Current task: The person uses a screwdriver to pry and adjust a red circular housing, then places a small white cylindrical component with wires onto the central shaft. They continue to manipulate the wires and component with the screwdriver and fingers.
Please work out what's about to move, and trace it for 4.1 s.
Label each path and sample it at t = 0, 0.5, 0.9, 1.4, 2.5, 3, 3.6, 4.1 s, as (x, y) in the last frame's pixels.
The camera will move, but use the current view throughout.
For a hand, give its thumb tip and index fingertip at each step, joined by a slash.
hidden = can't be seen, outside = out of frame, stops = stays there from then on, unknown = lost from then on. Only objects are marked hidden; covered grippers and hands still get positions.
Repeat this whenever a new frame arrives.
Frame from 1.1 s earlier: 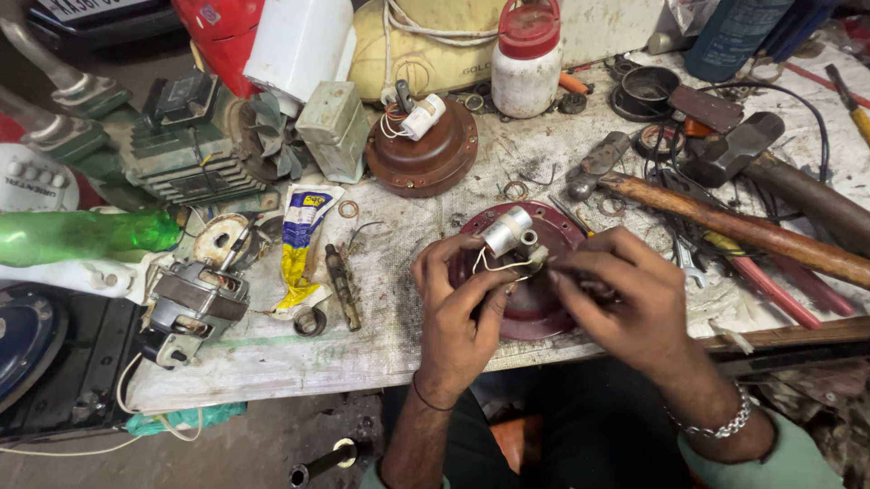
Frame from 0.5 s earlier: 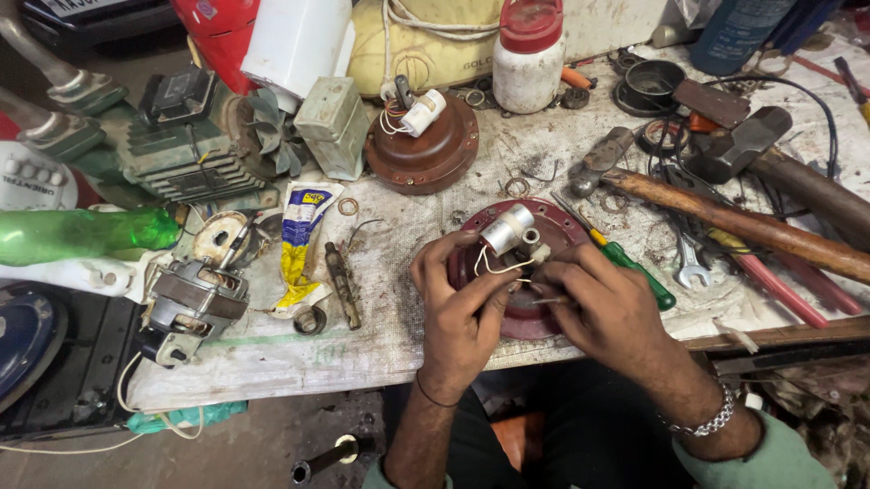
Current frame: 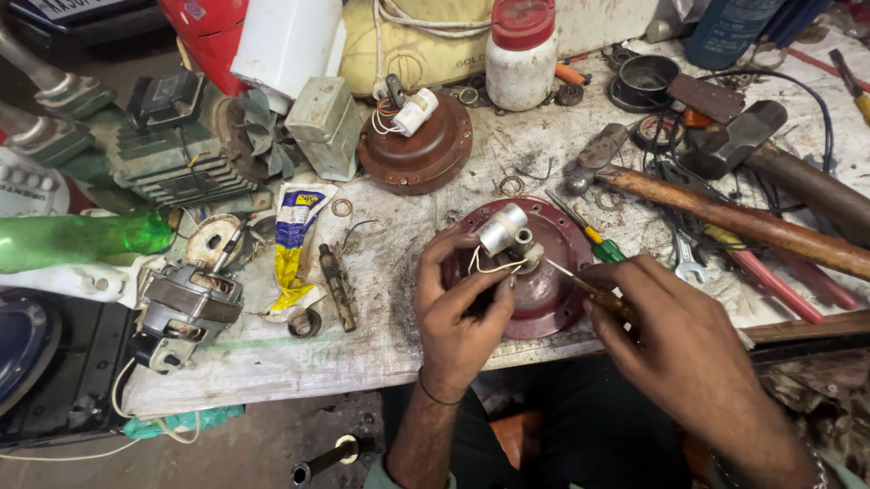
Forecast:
small screwdriver with amber-brown handle: (598, 293) (586, 292) (581, 294) stops
right hand: (595, 320)/(600, 279) (588, 318)/(581, 280) (582, 316)/(576, 278) (581, 310)/(576, 280) (571, 321)/(577, 293) (575, 327)/(577, 293) stops

